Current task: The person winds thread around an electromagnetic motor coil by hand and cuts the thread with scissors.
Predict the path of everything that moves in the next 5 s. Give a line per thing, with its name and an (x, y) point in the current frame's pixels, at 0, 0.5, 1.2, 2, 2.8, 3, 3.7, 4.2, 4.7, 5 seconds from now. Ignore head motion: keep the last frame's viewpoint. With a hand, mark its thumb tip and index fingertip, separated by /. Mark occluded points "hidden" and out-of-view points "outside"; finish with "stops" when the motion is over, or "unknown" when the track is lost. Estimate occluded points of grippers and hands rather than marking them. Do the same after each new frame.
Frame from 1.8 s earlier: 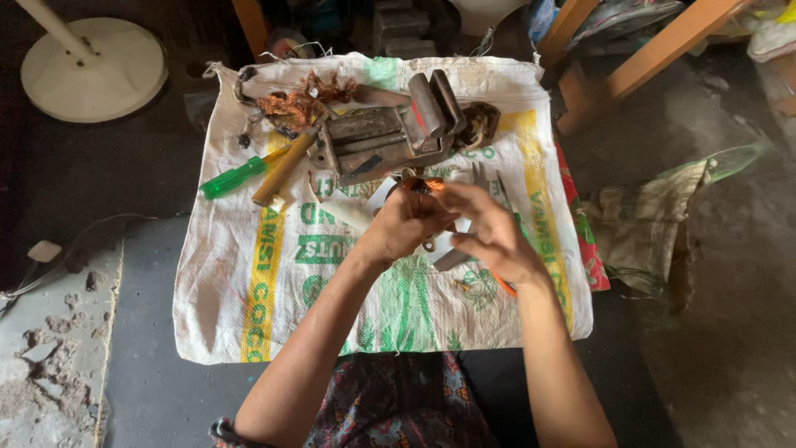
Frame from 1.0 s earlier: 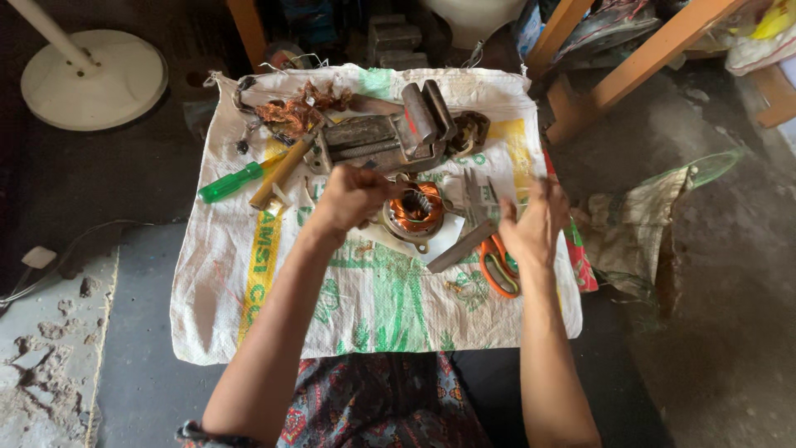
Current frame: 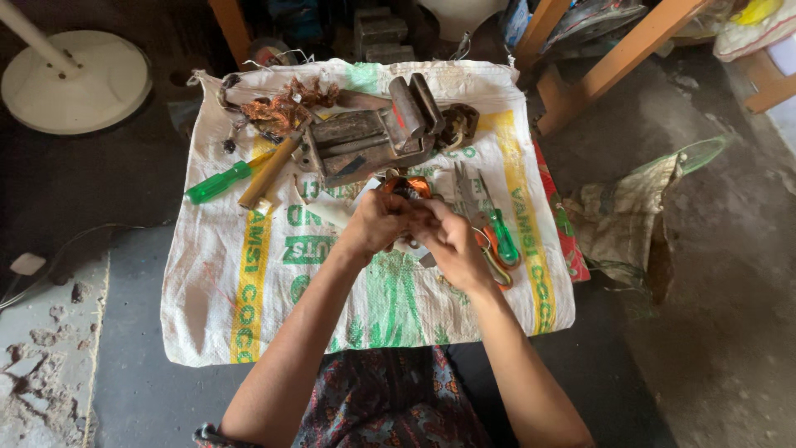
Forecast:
white thread spool: hidden hidden hidden (475, 207) (465, 224) (469, 217) (485, 217) (483, 203) (488, 216) (492, 226)
length of white thread: (426, 204) (401, 199) (460, 197) (438, 202) (443, 171) (418, 183) (452, 188) (398, 187) (417, 177) (416, 175)
left hand: (424, 216)/(422, 215) (292, 189)/(302, 183) (492, 246)/(473, 185) (326, 232)/(323, 223) (363, 174)/(370, 171) (323, 205)/(331, 209) (475, 206)/(474, 198) (317, 189)/(324, 196) (291, 215)/(283, 194) (451, 175)/(448, 169)
right hand: (420, 225)/(417, 203) (492, 220)/(490, 224) (483, 210)/(476, 199) (509, 169)/(501, 172) (524, 164)/(516, 171) (523, 164)/(512, 165) (465, 181)/(456, 176) (474, 187)/(475, 191) (516, 144)/(509, 148) (451, 174)/(449, 178)

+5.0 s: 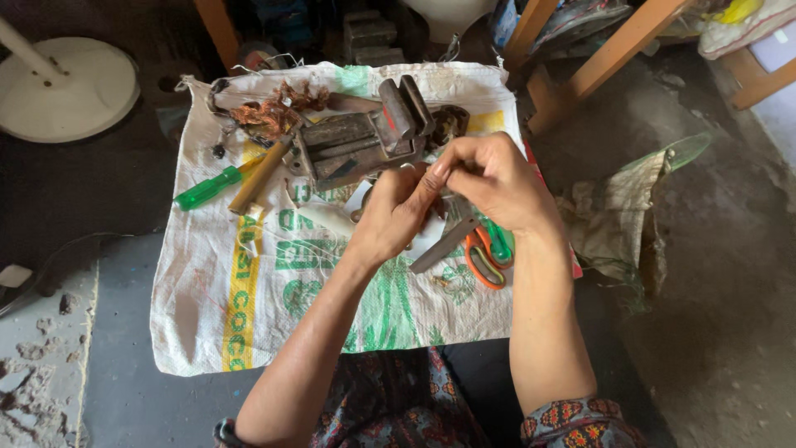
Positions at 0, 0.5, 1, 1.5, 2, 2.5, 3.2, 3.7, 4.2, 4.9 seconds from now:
white thread spool: (481, 226) (489, 245) (493, 269) (488, 258) hidden hidden hidden hidden (381, 279) (366, 286)
length of white thread: (405, 177) (403, 173) (407, 159) (417, 177) (439, 190) (474, 170) (528, 140) (432, 216) (481, 180) (439, 223)
left hand: (440, 177)/(437, 171) (270, 171)/(274, 175) (391, 162)/(395, 132) (405, 178)/(427, 195) (406, 228)/(410, 232) (432, 219)/(434, 226) (420, 219)/(418, 232) (428, 213)/(424, 230) (418, 227)/(418, 238) (418, 235)/(417, 245)
right hand: (440, 176)/(438, 180) (549, 165)/(543, 173) (419, 155)/(421, 164) (415, 139)/(420, 146) (511, 104)/(510, 122) (437, 236)/(426, 204) (520, 139)/(541, 119) (441, 217)/(443, 219) (552, 117)/(547, 129) (453, 219)/(456, 223)

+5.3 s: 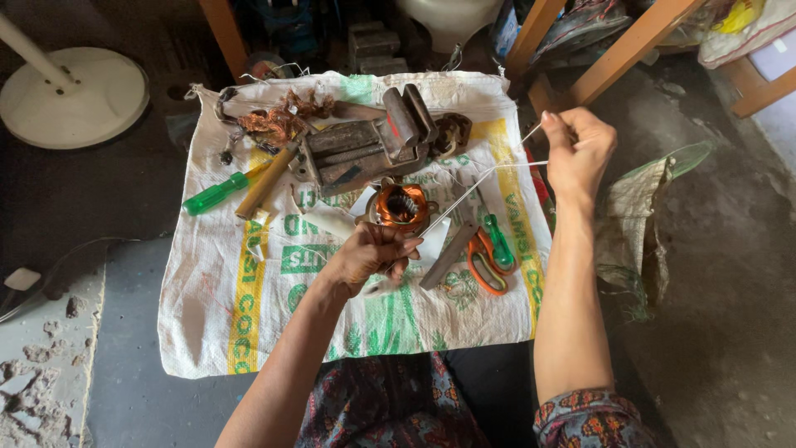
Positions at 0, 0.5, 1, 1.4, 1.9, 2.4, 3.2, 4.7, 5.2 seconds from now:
orange-handled scissors: (480, 250) (480, 250) (480, 250) (480, 250) (480, 250) (480, 250) (480, 250) (480, 250) (463, 247)
white thread spool: (379, 284) (356, 317) (354, 335) (369, 323) (372, 324) (364, 325) (332, 260) stops
length of white thread: (485, 175) (477, 190) (374, 296) (450, 207) (467, 208) (446, 218) hidden (457, 197) (425, 223)
left hand: (413, 247)/(414, 253) (409, 238)/(413, 246) (416, 235)/(417, 243) (409, 240)/(408, 252) (412, 239)/(412, 248) (416, 241)/(417, 249) (415, 252)/(407, 265) (400, 258)/(401, 258) (397, 238)/(390, 230)
right hand: (547, 115)/(551, 126) (539, 140)/(542, 153) (425, 224)/(413, 208) (489, 180)/(487, 181) (516, 165)/(534, 149) (468, 201)/(470, 205) (449, 207)/(441, 180) (478, 178)/(486, 166) (459, 271)/(484, 242)

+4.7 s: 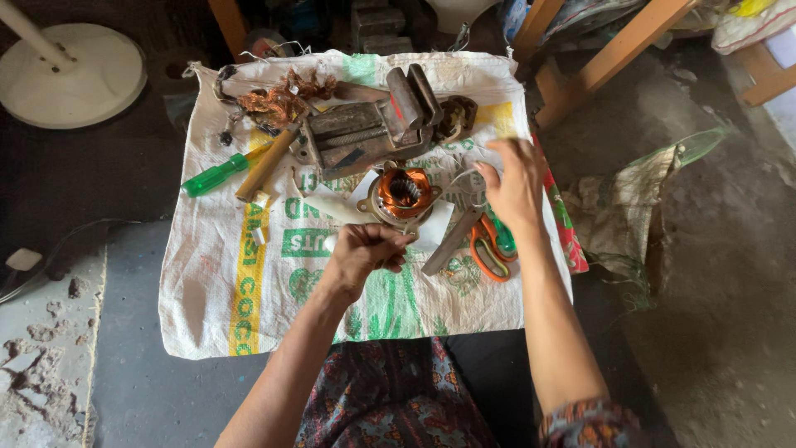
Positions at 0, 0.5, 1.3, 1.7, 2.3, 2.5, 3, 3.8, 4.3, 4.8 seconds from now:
orange-handled scissors: (483, 238) (470, 231) (508, 269) (505, 290) (489, 281) (486, 277) (474, 271) (455, 261) (440, 254) (426, 247)
length of white thread: (463, 180) (429, 207) (393, 235) (396, 231) (400, 225) (399, 225) (395, 227) (401, 241) (403, 249) (404, 242)
left hand: (403, 242)/(404, 242) (400, 222)/(393, 213) (396, 227)/(397, 219) (394, 218)/(398, 211) (371, 216)/(405, 206) (366, 212)/(404, 205) (365, 213)/(406, 205) (400, 244)/(404, 244) (404, 251)/(413, 249) (407, 240)/(416, 230)
right hand: (485, 162)/(494, 150) (462, 257)/(488, 228) (531, 300)/(521, 260) (553, 326)/(518, 283) (574, 307)/(489, 286) (561, 302)/(484, 284) (524, 305)/(469, 282) (496, 300)/(452, 271) (481, 298)/(433, 259) (436, 290)/(431, 254)

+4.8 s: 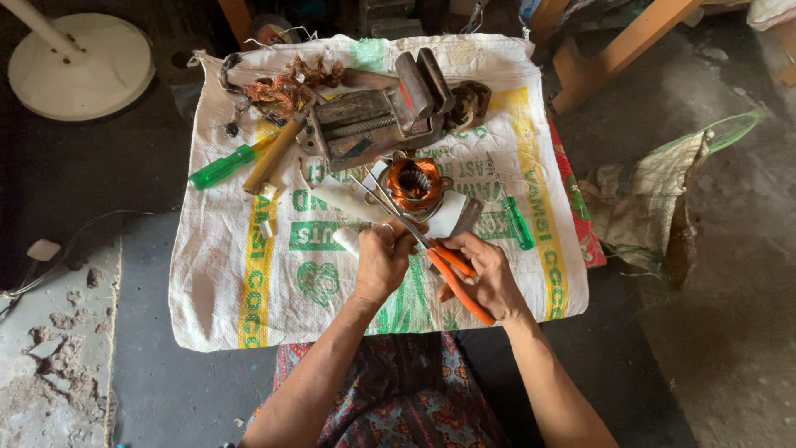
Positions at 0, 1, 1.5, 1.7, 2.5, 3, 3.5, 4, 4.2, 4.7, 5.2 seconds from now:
orange-handled scissors: (430, 250) (463, 231) (481, 254) (454, 262) (433, 281) stops
length of white thread: (412, 236) (416, 227) (397, 227) (389, 236) (467, 217) (391, 211) (414, 215) (462, 229) (447, 231) (403, 222) (414, 234)
left hand: (414, 234)/(424, 224) (415, 242)/(417, 238) (395, 239)/(397, 231) (376, 232)/(393, 225) (398, 284)/(397, 248) (202, 250)/(203, 241) (447, 259)/(447, 254) (426, 247)/(424, 243) (431, 246)/(431, 242) (394, 261)/(395, 247) (442, 266)/(433, 247)
right hand: (444, 287)/(440, 249) (448, 270)/(471, 215) (467, 266)/(491, 261) (453, 277)/(474, 272) (511, 178)/(500, 189) (592, 128)/(582, 138) (465, 200)/(457, 209) (510, 189)/(546, 171) (474, 236)/(446, 199) (431, 245)/(437, 232) (435, 246)/(435, 247)

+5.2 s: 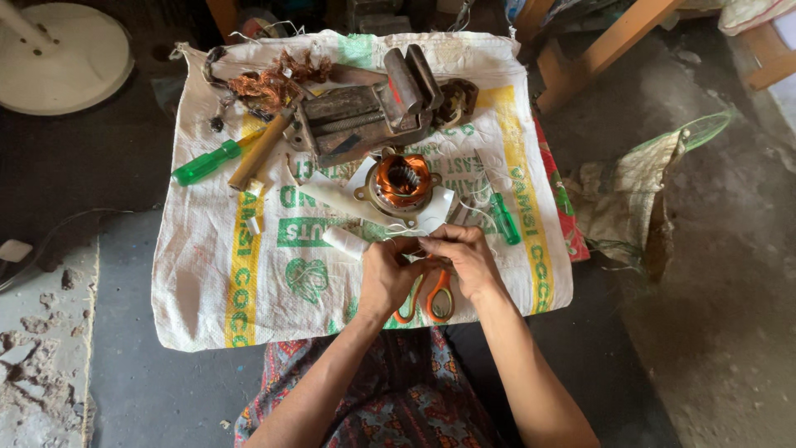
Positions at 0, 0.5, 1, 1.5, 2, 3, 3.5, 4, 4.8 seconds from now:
length of white thread: (404, 231) (423, 243) (413, 223) (424, 257) (415, 258) (427, 255) (414, 247) (428, 247) (421, 250)
left hand: (433, 263)/(423, 244) (421, 247)/(423, 245) (406, 231)/(411, 248) (405, 236)/(411, 250) (405, 249)/(412, 252) (414, 253)/(421, 249) (407, 242)/(416, 241) (416, 256)/(419, 249) (408, 249)/(416, 244)
right hand: (425, 243)/(425, 244) (427, 239)/(428, 237) (428, 233)/(429, 206) (431, 235)/(428, 241) (428, 260)/(424, 258) (431, 247)/(430, 243) (432, 245)/(424, 239) (433, 253)/(430, 233) (426, 244)/(434, 242)

